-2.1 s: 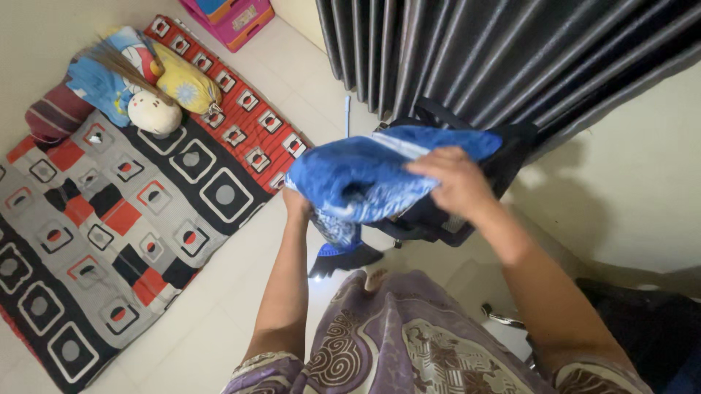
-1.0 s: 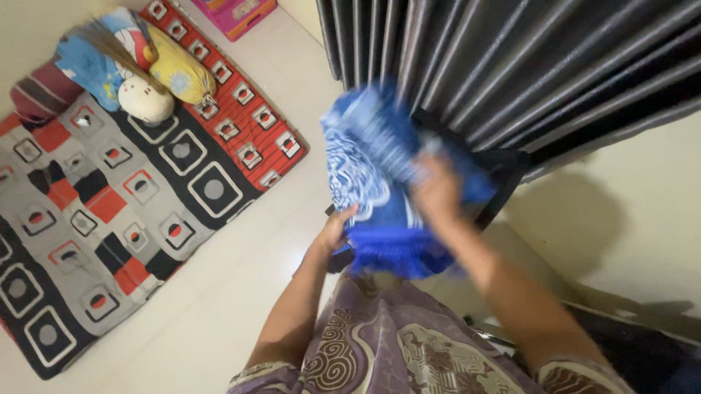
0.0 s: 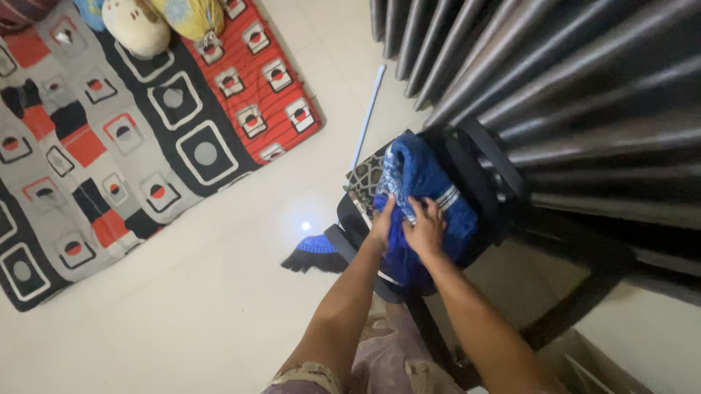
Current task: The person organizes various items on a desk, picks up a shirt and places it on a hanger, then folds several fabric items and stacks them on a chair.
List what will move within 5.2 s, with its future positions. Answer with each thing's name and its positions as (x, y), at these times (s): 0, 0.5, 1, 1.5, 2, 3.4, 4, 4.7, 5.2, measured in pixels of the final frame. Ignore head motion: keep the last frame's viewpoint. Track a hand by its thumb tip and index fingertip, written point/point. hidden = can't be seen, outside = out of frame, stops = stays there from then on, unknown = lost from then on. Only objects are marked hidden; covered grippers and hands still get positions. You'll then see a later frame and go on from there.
blue patterned prayer mat: (425, 206) (440, 181) (440, 165) (446, 171) (441, 175) (439, 393) outside outside outside
dark star-patterned folded cloth: (372, 178) (379, 190) (385, 190) (391, 208) (396, 218) hidden hidden hidden hidden
left hand: (388, 194)/(400, 202) (388, 207)/(382, 209) (385, 204)/(373, 205) (381, 224)/(355, 231) (403, 223)/(398, 221) (362, 325)/(390, 327) outside outside outside
right hand: (406, 221)/(412, 198) (451, 193)/(466, 153) (457, 185)/(467, 142) (460, 189)/(470, 146) (458, 197)/(468, 152) outside outside outside outside

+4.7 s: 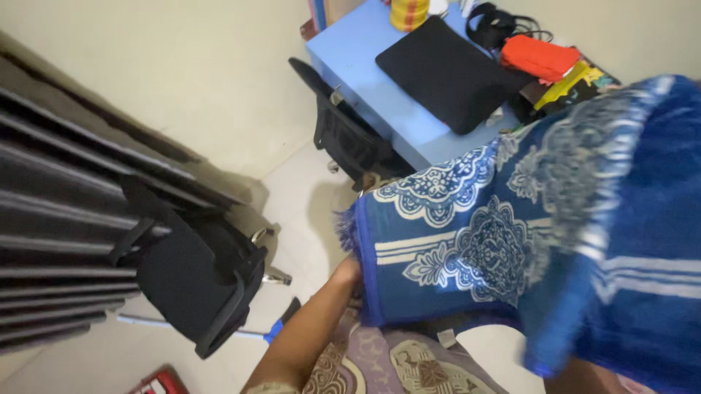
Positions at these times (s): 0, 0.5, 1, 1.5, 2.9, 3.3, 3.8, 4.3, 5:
blue patterned prayer mat: (537, 230) (488, 196) (378, 215) (421, 167) (174, 221) (193, 196) (186, 206) (191, 216) (200, 222)
dark star-patterned folded cloth: hidden hidden (347, 286) hidden (199, 346) (187, 342) (179, 307) (192, 299) (192, 299)
black office chair: (192, 268) (192, 268) (192, 268) (192, 268) (192, 268) (192, 268) (192, 268) (211, 265) (224, 265)
left hand: (373, 225)/(398, 225) (369, 223)/(395, 223) (345, 236)/(369, 233) (321, 234)/(339, 232) (168, 355)/(181, 343) (158, 356)/(173, 344) (162, 306)/(170, 304) (193, 314)/(172, 339) (238, 317)/(240, 323)
right hand: (462, 231)/(482, 191) (444, 260)/(457, 221) (412, 272)/(414, 234) (480, 158)/(492, 149) (216, 267)/(190, 259) (206, 230)/(184, 205) (210, 230)/(187, 206) (212, 224)/(214, 181) (230, 212)/(230, 181)

